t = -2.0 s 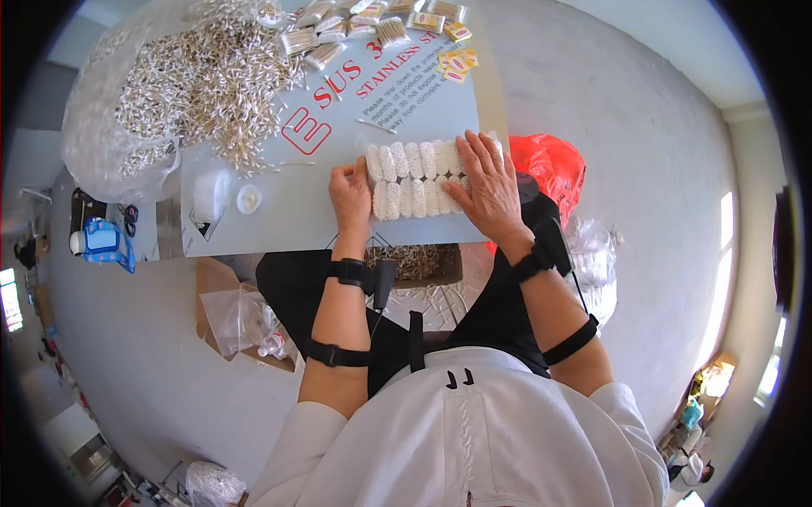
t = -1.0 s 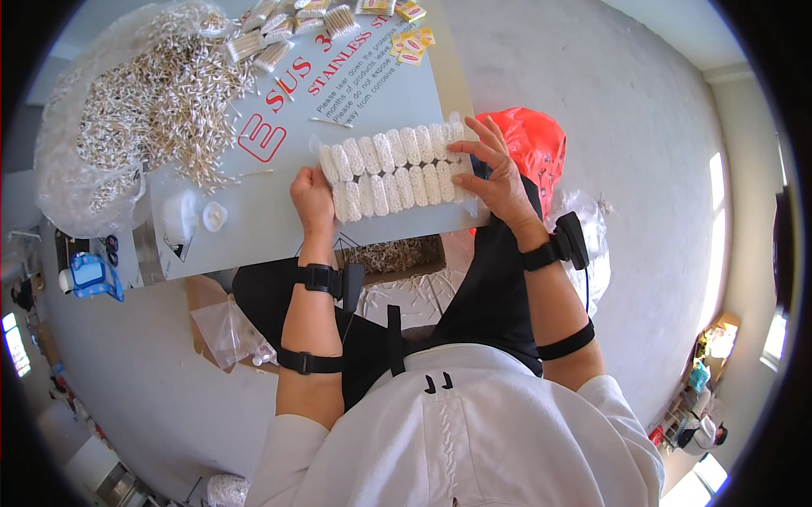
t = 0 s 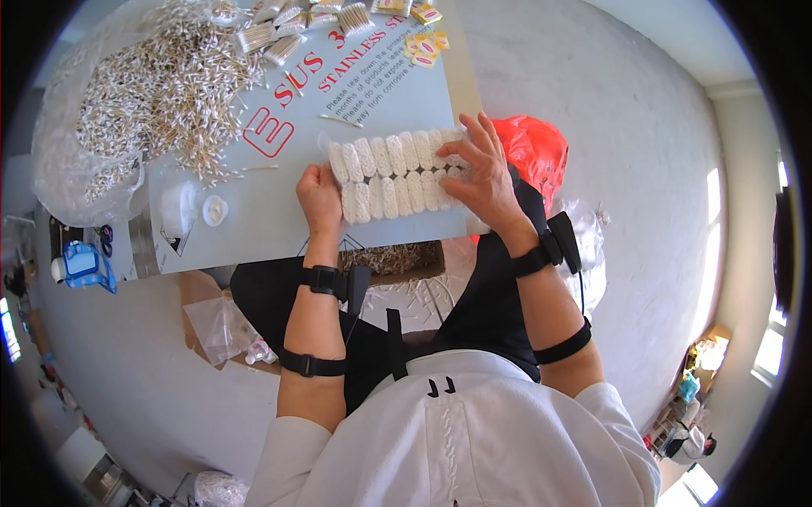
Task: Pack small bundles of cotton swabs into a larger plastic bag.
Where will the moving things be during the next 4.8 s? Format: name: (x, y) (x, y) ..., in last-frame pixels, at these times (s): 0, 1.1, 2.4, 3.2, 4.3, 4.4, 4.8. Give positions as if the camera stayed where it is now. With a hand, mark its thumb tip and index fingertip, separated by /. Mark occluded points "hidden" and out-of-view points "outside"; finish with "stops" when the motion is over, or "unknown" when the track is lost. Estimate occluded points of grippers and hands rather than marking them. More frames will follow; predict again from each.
right hand: (449, 183)/(443, 154) (415, 187)/(409, 159) (382, 192)/(372, 165) (361, 165)/(358, 145) (447, 157)/(458, 127) (444, 158)/(450, 125) (368, 186)/(379, 134)

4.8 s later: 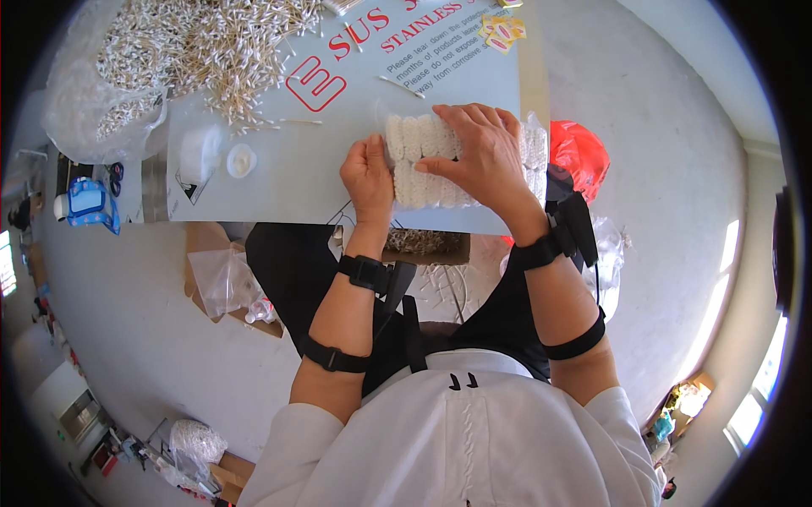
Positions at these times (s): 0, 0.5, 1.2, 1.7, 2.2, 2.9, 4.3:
large clear plastic bag of swab packs: (459, 161) (459, 158) (463, 161) (453, 160) (454, 163) (488, 156) (515, 188)
left hand: (373, 134)/(384, 148) (375, 133)/(378, 154) (374, 133)/(378, 156) (370, 132)/(370, 153) (376, 128)/(372, 148) (522, 140)/(493, 140) (464, 140)/(445, 144)
right hand: (421, 164)/(442, 111) (447, 165)/(465, 104) (429, 169)/(458, 107) (438, 166)/(464, 103) (522, 149)/(531, 124) (510, 166)/(506, 146) (556, 195)/(588, 150)

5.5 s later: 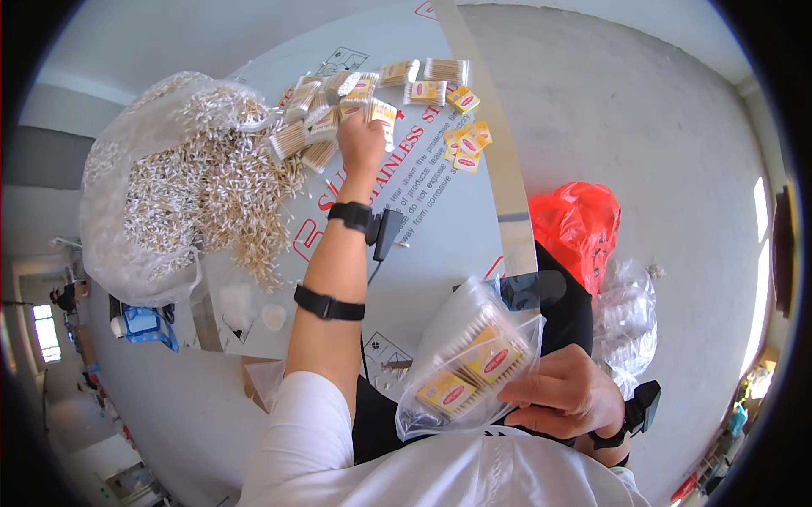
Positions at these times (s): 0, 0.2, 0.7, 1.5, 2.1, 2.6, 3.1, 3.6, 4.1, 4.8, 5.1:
small yellow-labeled cotton swab pack: (379, 122) (393, 154) (422, 212) (422, 212) (422, 212) (422, 212) (430, 213) (436, 218) (431, 231) stops
small yellow-labeled cotton swab pack: (318, 155) (318, 155) (322, 147) (363, 183) (373, 213) (376, 218) (405, 271) stops
small yellow-labeled cotton swab pack: hidden (357, 112) (357, 112) (357, 112) (357, 112) (357, 112) (357, 112) (357, 112) (370, 90) (411, 169) (417, 174)
left hand: (388, 123)/(375, 119) (381, 160)/(389, 156) (332, 153)/(318, 152) (358, 200)/(357, 182) (342, 203)/(340, 205) (365, 212)/(388, 190) (393, 233)/(391, 218) (413, 222)/(428, 197) (382, 96)/(361, 92) (394, 154)/(384, 147) (412, 171)/(398, 147)
right hand: (510, 422)/(505, 397) (510, 416)/(507, 394) (512, 419)/(509, 396) (506, 413)/(507, 391) (506, 414)/(509, 394) (506, 413)/(511, 394) (516, 399)/(528, 391) (511, 405)/(520, 399) (510, 415)/(515, 405) (504, 409)/(514, 401) (503, 413)/(513, 403)

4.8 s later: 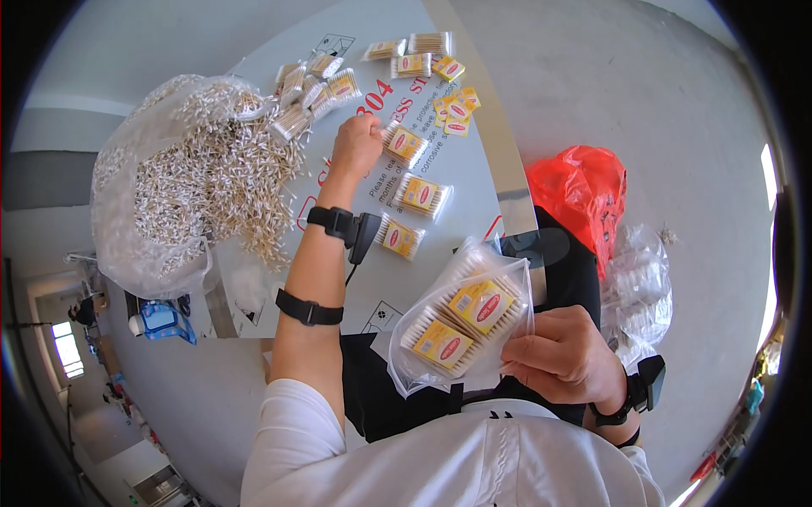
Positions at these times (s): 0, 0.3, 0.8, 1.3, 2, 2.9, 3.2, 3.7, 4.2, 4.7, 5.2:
large clear plastic bag of swab packs: (462, 319) (464, 321) (459, 318) (467, 319) (468, 309) (474, 317) (465, 326) (474, 380) (468, 325) (478, 313) (482, 315)
small yellow-labeled cotton swab pack: (405, 143) (412, 147) (377, 121) (433, 316) (441, 332) (471, 310) (399, 295) (450, 350) (435, 304) (478, 308) (481, 308)
left hand: (386, 130)/(376, 124) (406, 145)/(391, 124) (363, 123)/(357, 111) (411, 331)/(381, 302) (404, 348)/(378, 319) (445, 320)/(414, 282) (388, 339)/(326, 263) (466, 353)/(436, 265) (436, 318)/(390, 267) (474, 318)/(451, 272) (470, 348)/(478, 281)
right hand: (504, 369)/(513, 358) (504, 373)/(512, 360) (507, 363)/(510, 347) (513, 270)/(529, 229) (516, 239)/(524, 236) (510, 240)/(517, 242) (511, 258)/(526, 251) (463, 335)/(474, 311) (510, 263)/(539, 248) (508, 240)/(521, 239) (497, 249)/(512, 255)

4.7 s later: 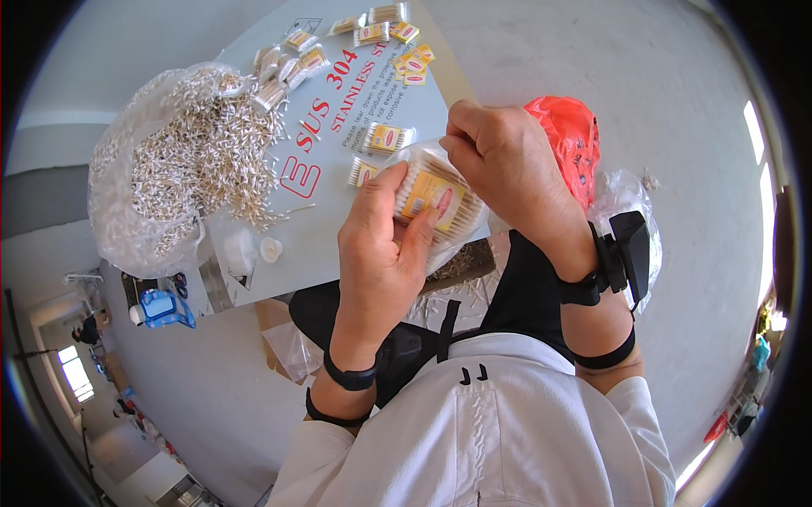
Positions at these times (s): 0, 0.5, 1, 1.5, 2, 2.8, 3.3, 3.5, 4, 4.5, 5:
large clear plastic bag of swab packs: (438, 209) (441, 209) (425, 210) (425, 211) (421, 214) (428, 208) (432, 210) (434, 210) (417, 212) stops
small yellow-labeled cotton swab pack: (388, 138) (388, 138) (388, 138) (406, 149) (347, 141) (410, 243) (418, 238) (423, 236) (405, 226) stops
small yellow-labeled cotton swab pack: (434, 198) (438, 201) (433, 196) (441, 202) (436, 194) (432, 194) (434, 192) (440, 193) (421, 178) stops
left hand: (431, 209)/(403, 166) (436, 247)/(427, 169) (368, 182)/(357, 162) (397, 156)/(397, 132) (347, 146)/(339, 129) (389, 245)/(397, 221) (404, 225)/(403, 212) (409, 226)/(403, 205) (374, 213)/(357, 199) (361, 215)/(354, 217) (369, 221)/(367, 217)
right hand: (453, 139)/(465, 137) (444, 146)/(458, 150) (454, 197)/(466, 174) (464, 207)/(473, 180) (454, 195)/(463, 170) (454, 268)/(452, 262) (451, 266)/(454, 265) (453, 262)/(462, 263) (438, 220)/(432, 208) (426, 221)/(423, 205) (429, 210)/(433, 201)

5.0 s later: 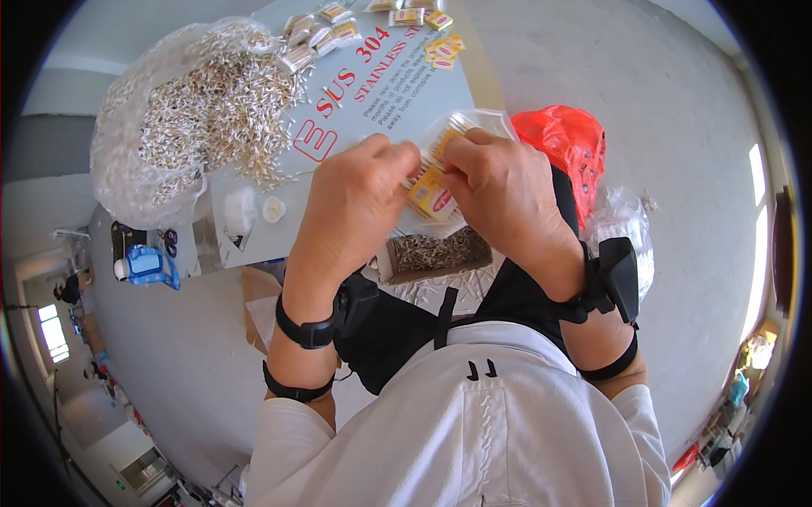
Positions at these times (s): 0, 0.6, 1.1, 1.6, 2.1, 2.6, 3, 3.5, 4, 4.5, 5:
large clear plastic bag of swab packs: (444, 172) (450, 171) (462, 169) (466, 164) (468, 166) (460, 170) (457, 171) (443, 182) (442, 176) (454, 185) (470, 180)
small yellow-labeled cotton swab pack: (450, 139) (454, 144) (468, 149) (466, 147) (469, 152) (469, 152) (463, 152) hidden hidden hidden hidden
left hand: (396, 175)/(397, 170) (394, 183)/(418, 158) (432, 176)/(431, 140) (449, 170)/(441, 134) (454, 173)/(443, 139) (435, 182)/(435, 145) (432, 185)/(433, 149) (430, 182)/(424, 145) (390, 167)/(392, 154) (439, 203)/(433, 192) (461, 186)/(450, 159)
right hand: (455, 175)/(461, 166) (465, 173)/(467, 146) (504, 171)/(512, 137) (499, 168)/(504, 155) (496, 169)/(505, 160) (494, 151)/(493, 123) (484, 144)/(468, 131) (440, 179)/(426, 159) (448, 176)/(436, 156) (460, 155)/(457, 143) (486, 118)/(489, 117)

